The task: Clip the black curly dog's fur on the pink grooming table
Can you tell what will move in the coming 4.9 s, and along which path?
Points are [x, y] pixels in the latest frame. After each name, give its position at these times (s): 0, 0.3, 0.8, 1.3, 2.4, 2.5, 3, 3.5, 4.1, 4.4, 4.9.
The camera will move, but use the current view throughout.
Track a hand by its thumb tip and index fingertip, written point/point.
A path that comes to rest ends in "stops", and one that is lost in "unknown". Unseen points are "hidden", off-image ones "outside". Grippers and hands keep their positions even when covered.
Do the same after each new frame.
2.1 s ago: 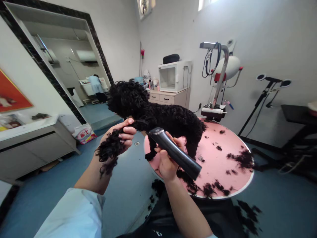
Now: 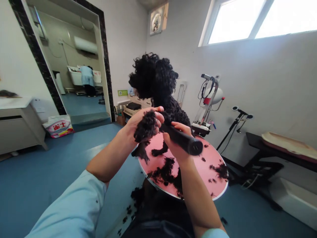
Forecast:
black electric hair clipper: [182, 139] [198, 161] [220, 188] [224, 200] [190, 170] [186, 170] [182, 177] [177, 167] [177, 157] [172, 159] [173, 152]
black curly dog: [163, 102] [171, 112] [177, 129] hidden [208, 139] [205, 138] [197, 137] [198, 137] [201, 139] [203, 138] [201, 136]
left hand: [160, 111]/[160, 110] [170, 146]/[173, 148] [177, 175]/[180, 173] unknown
right hand: [166, 136]/[174, 130] [186, 156]/[187, 154] [215, 182]/[214, 182] [220, 192]/[214, 191] [188, 166]/[190, 162] [185, 167]/[185, 162] [181, 166]/[181, 161] [180, 161]/[180, 154] [180, 160]/[183, 150] [175, 160]/[180, 151] [177, 159]/[180, 149]

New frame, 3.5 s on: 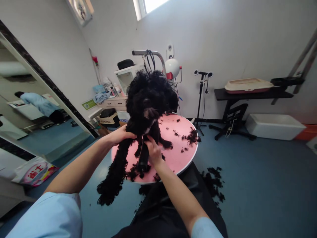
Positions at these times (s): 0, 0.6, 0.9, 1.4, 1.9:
black electric hair clipper: [144, 155] [139, 147] [134, 151] [134, 144] [142, 145]
right hand: [146, 148]/[144, 142] [143, 147]/[143, 138] [138, 150]/[140, 140] [141, 148]/[141, 138] [147, 150]/[147, 140]

